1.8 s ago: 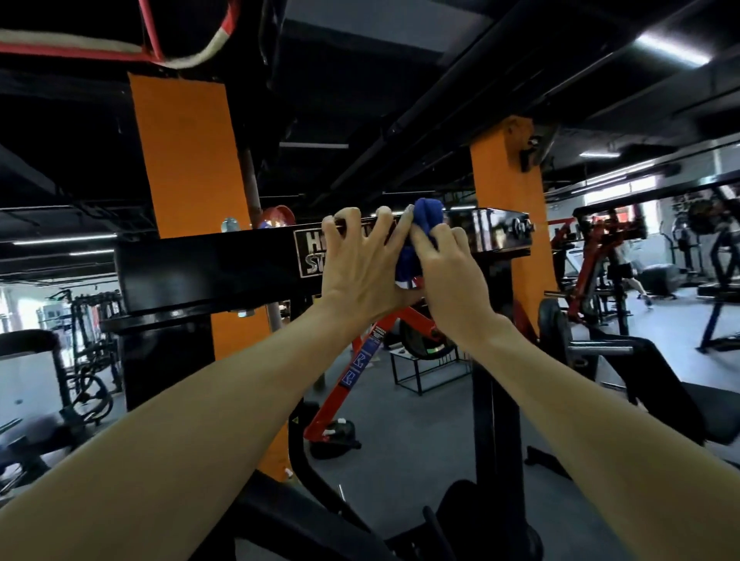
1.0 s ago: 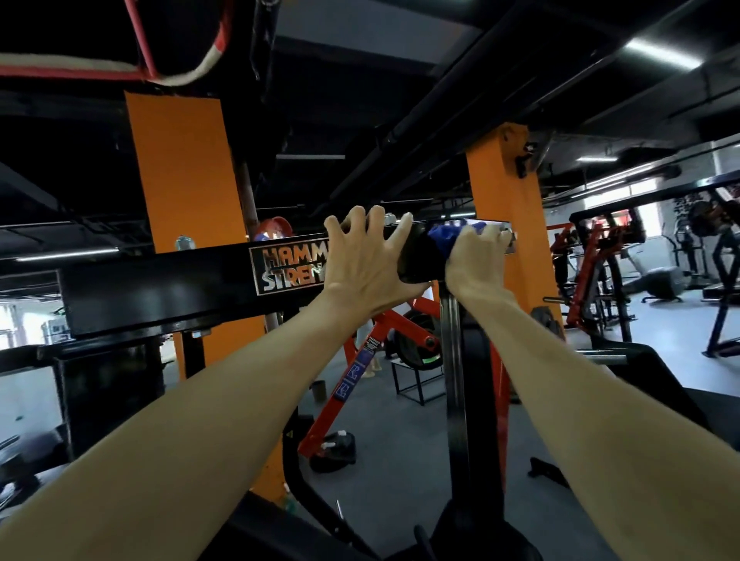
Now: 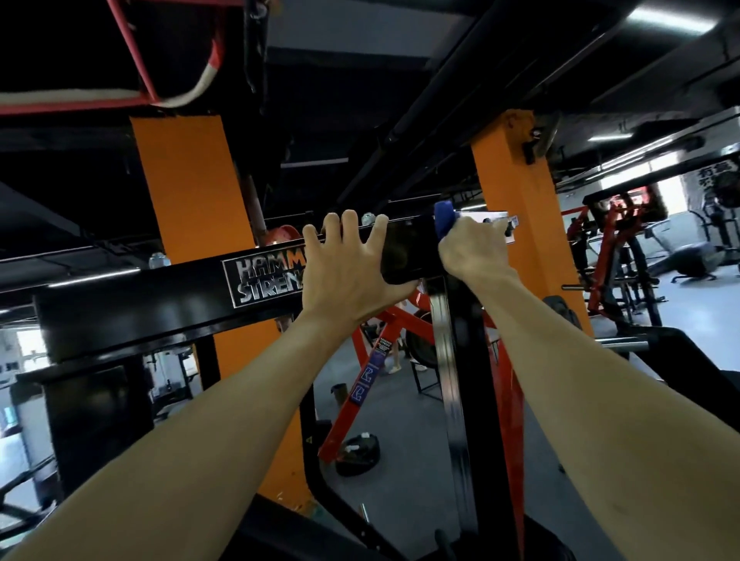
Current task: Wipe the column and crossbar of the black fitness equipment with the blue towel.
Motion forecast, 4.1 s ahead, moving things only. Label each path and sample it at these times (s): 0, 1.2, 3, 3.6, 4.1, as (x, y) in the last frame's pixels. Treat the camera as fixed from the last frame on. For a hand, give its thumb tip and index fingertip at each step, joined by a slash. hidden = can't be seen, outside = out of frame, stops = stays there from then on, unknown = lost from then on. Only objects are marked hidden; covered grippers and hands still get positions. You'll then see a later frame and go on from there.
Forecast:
blue towel: (445, 220) (58, 504) (78, 469) (103, 555) outside
left hand: (422, 280)/(373, 214) (25, 481)/(39, 470) outside outside/(15, 398) (14, 453)/(73, 407)
right hand: (457, 233)/(456, 239) (107, 476)/(107, 444) (62, 463)/(140, 413) (100, 559)/(119, 498) (111, 552)/(139, 501)

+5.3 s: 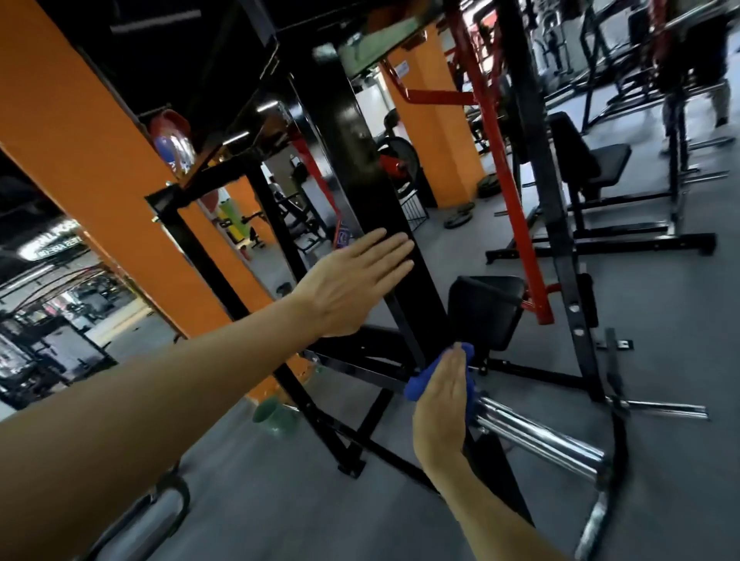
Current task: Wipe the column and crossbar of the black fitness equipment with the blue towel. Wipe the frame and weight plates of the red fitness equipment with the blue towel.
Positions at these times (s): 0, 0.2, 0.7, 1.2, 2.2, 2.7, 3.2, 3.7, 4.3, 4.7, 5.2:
blue towel: (437, 377) (436, 372) (440, 386) (484, 412) (520, 421) (544, 422) (595, 457) (528, 423) (481, 518) (480, 448) (492, 458)
left hand: (379, 292)/(411, 247) (395, 317)/(429, 277) (408, 343)/(434, 297) (438, 390)/(468, 353) (444, 392)/(469, 349) (455, 390)/(465, 369) (458, 408)/(469, 372) (452, 416)/(464, 373) (433, 401)/(456, 384) (452, 418)/(480, 389) (452, 415)/(471, 387)
right hand: (430, 377)/(450, 346) (419, 374)/(463, 343) (446, 367)/(454, 348) (438, 434)/(493, 399) (510, 435)/(518, 414) (487, 421)/(491, 403) (576, 464)/(576, 440) (506, 435)/(512, 397) (482, 495)/(502, 508) (479, 445)/(489, 425) (472, 458)/(489, 437)

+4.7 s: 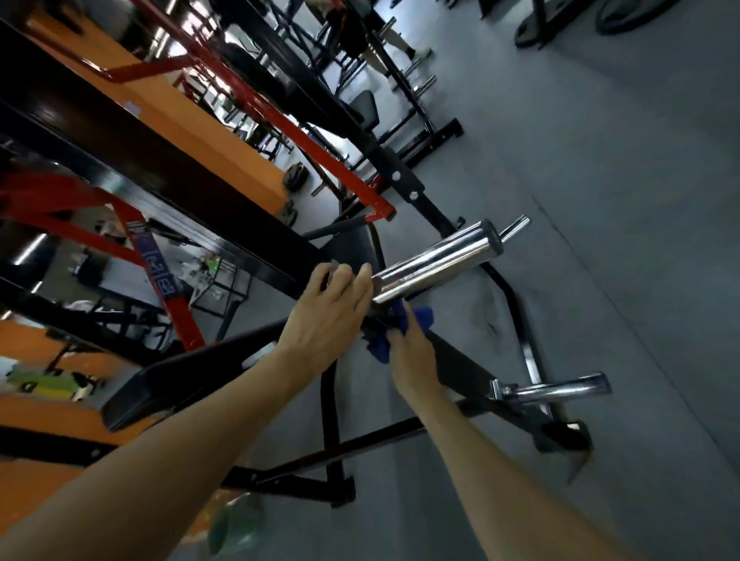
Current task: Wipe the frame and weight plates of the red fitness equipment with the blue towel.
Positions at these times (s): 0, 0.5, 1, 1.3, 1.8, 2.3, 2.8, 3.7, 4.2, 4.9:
blue towel: (400, 327) (420, 337) (453, 353) (437, 352) (478, 382) (483, 379) (530, 369) (521, 396) (573, 387) (534, 396)
left hand: (359, 324)/(361, 273) (358, 323)/(352, 277) (402, 353)/(419, 327) (401, 352)/(421, 311) (448, 388)/(455, 339) (461, 384)/(464, 352) (471, 393)/(468, 357) (491, 395)/(481, 373) (495, 406)/(487, 382) (510, 427)/(490, 378)
right hand: (397, 325)/(393, 302) (405, 351)/(406, 323) (446, 348)/(432, 347) (427, 361)/(430, 338) (470, 379)/(463, 365) (473, 400)/(471, 368) (523, 390)/(524, 372) (522, 404)/(521, 386) (593, 396)/(576, 371) (537, 407)/(539, 383)

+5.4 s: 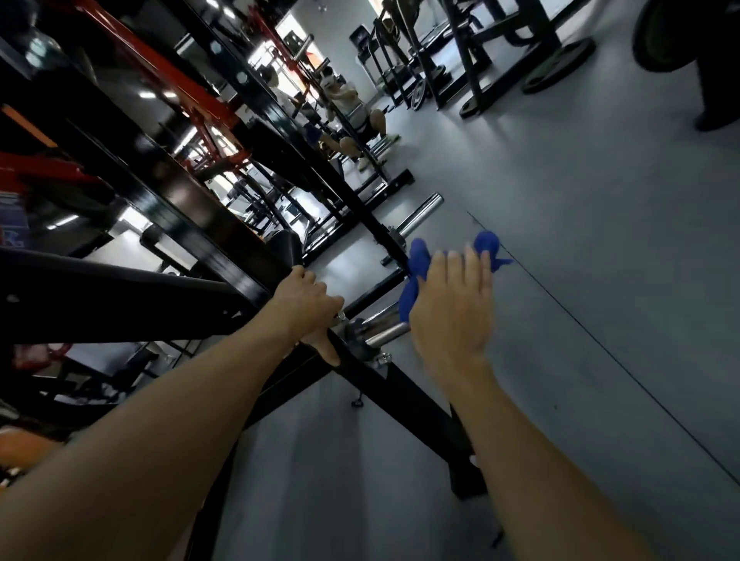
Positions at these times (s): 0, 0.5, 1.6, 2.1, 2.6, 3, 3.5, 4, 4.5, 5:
blue towel: (445, 268) (396, 342) (407, 409) (420, 400) (455, 427) (481, 459) (508, 475) (503, 496) (531, 434) (709, 345)
left hand: (340, 367)/(331, 306) (339, 374)/(331, 305) (343, 357)/(359, 349) (368, 382)/(397, 366) (404, 413)/(407, 376) (439, 432)/(436, 401) (452, 447)/(445, 407) (446, 434)/(443, 411) (516, 448)/(505, 424) (677, 333)/(654, 325)
right hand: (430, 282)/(451, 252) (374, 350)/(382, 334) (400, 454)/(411, 403) (401, 416)/(417, 388) (442, 443)/(449, 412) (463, 481)/(474, 444) (500, 491)/(492, 462) (509, 498)/(494, 474) (518, 428)/(513, 412) (708, 336)/(680, 317)

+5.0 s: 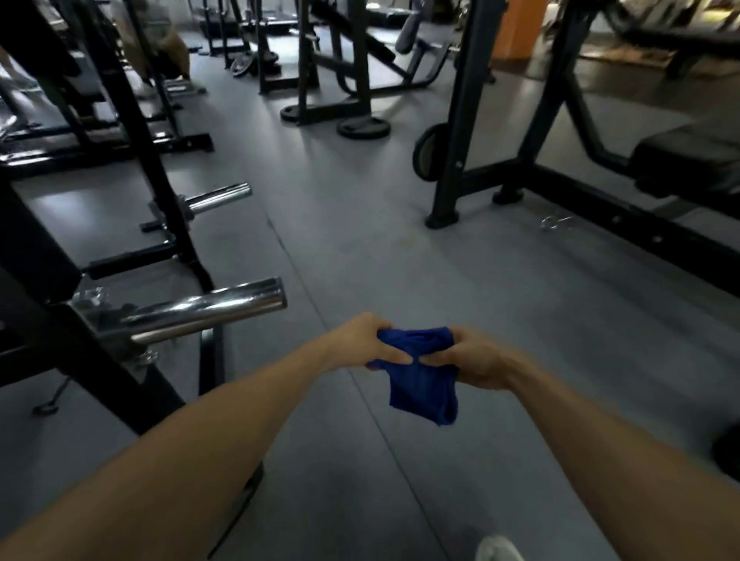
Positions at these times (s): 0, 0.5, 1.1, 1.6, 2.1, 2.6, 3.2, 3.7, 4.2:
blue towel: (420, 370) (483, 154) outside outside outside outside outside hidden hidden
left hand: (408, 361)/(397, 353) (484, 87)/(458, 143) outside outside outside outside unknown
right hand: (421, 365)/(410, 350) (508, 101)/(488, 122) outside outside outside outside unknown

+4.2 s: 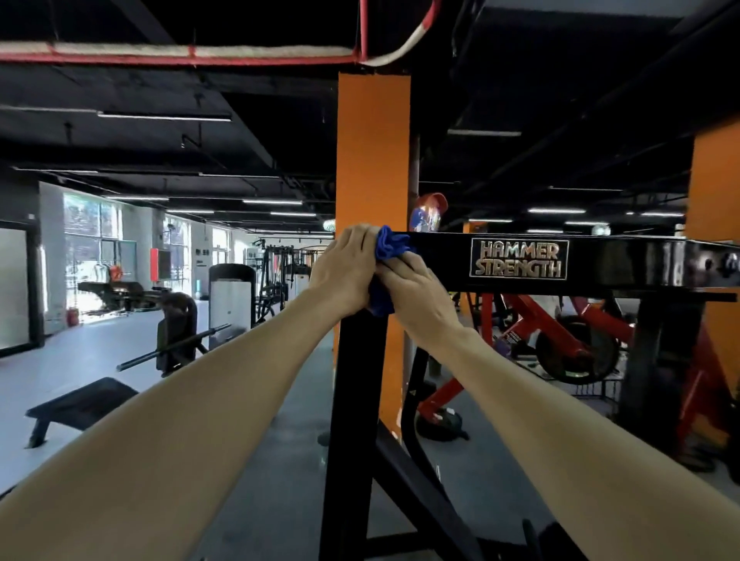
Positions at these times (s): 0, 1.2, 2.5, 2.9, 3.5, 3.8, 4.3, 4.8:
blue towel: (388, 260) (509, 267) (618, 261) (700, 261) (687, 248) (692, 274) (671, 326) (678, 326)
left hand: (378, 302)/(378, 228) (421, 320)/(386, 224) (581, 320)/(584, 227) (610, 318)/(592, 224) (617, 321)/(595, 227) (601, 321)/(598, 227) (635, 328)/(640, 324) (657, 328)/(627, 313)
right hand: (382, 295)/(374, 271) (521, 296)/(514, 284) (608, 294)/(604, 303) (652, 282)/(692, 263) (666, 246)/(700, 242) (682, 289)/(686, 279) (684, 322)/(682, 313) (695, 327)/(693, 328)

